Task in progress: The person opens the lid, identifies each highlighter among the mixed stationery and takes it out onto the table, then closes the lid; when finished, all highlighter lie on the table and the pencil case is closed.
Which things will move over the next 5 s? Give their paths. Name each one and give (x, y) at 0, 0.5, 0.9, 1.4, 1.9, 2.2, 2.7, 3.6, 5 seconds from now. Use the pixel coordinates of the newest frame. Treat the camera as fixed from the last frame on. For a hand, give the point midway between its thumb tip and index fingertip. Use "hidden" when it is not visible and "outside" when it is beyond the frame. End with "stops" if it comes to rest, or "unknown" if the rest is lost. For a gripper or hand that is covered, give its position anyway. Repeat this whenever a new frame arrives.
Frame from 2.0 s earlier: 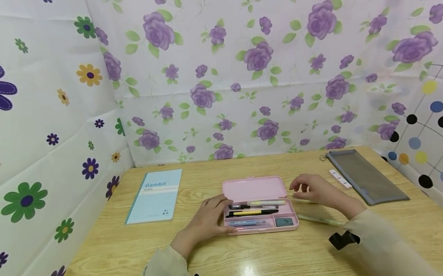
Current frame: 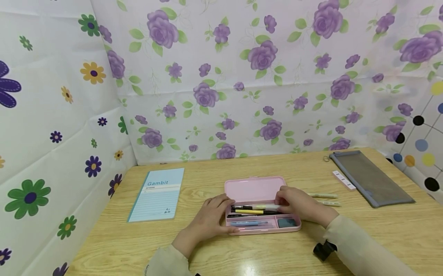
white and pale yellow highlighter: (267, 206) (271, 202) (282, 198) (298, 197) (315, 201) (319, 205) (319, 206) (320, 207) hidden
right hand: (273, 205) (275, 202) (282, 199) (299, 197) (316, 203) (320, 206) (319, 207) (318, 205) (272, 213)

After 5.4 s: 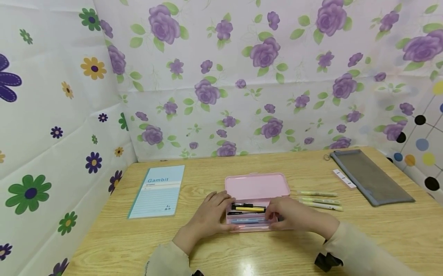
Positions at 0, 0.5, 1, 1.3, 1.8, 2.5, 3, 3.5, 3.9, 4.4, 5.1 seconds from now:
pink highlighter: (253, 225) (253, 225) (252, 224) (253, 224) (252, 225) (260, 215) (275, 204) (288, 198) (302, 199) (316, 204) (320, 208)
right hand: (264, 221) (260, 225) (261, 224) (261, 223) (262, 223) (270, 214) (282, 204) (296, 199) (306, 201) (319, 206) (323, 210)

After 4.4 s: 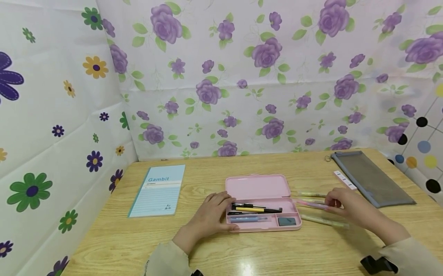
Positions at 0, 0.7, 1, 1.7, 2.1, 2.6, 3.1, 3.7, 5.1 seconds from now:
right hand: (319, 207) (324, 212) (324, 213) (323, 213) (322, 205) (309, 198) (289, 197) (267, 209) (258, 221)

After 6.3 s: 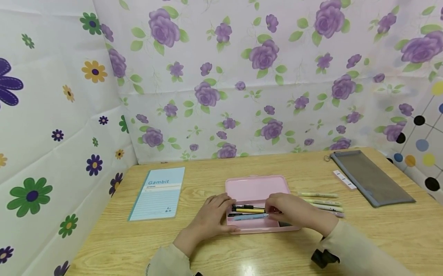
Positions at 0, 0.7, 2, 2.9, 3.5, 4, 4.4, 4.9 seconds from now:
blue highlighter: (253, 217) (274, 206) (316, 208) (323, 215) stops
right hand: (264, 214) (286, 204) (325, 211) (332, 218) (333, 218) (327, 209) (312, 197) (290, 188)

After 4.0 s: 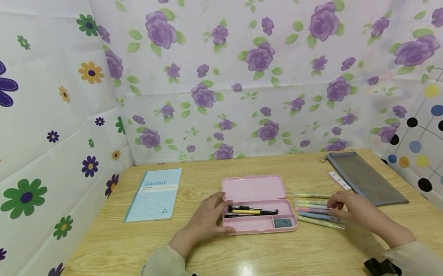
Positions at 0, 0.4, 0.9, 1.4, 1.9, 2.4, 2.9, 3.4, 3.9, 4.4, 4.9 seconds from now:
left hand: (232, 214) (229, 208) (222, 195) (223, 188) (224, 191) (221, 189) (220, 189) (220, 191) (222, 194) stops
right hand: (322, 210) (308, 198) (286, 189) (277, 189) (276, 188) (280, 185) (281, 186) (280, 186) (280, 184) (281, 176) (280, 173)

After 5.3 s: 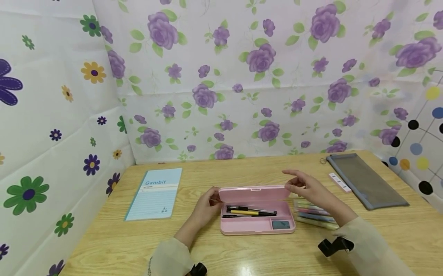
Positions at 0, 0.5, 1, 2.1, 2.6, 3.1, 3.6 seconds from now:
left hand: (222, 196) (226, 196) (229, 204) (235, 211) stops
right hand: (280, 177) (281, 187) (283, 194) (276, 206) (272, 212) stops

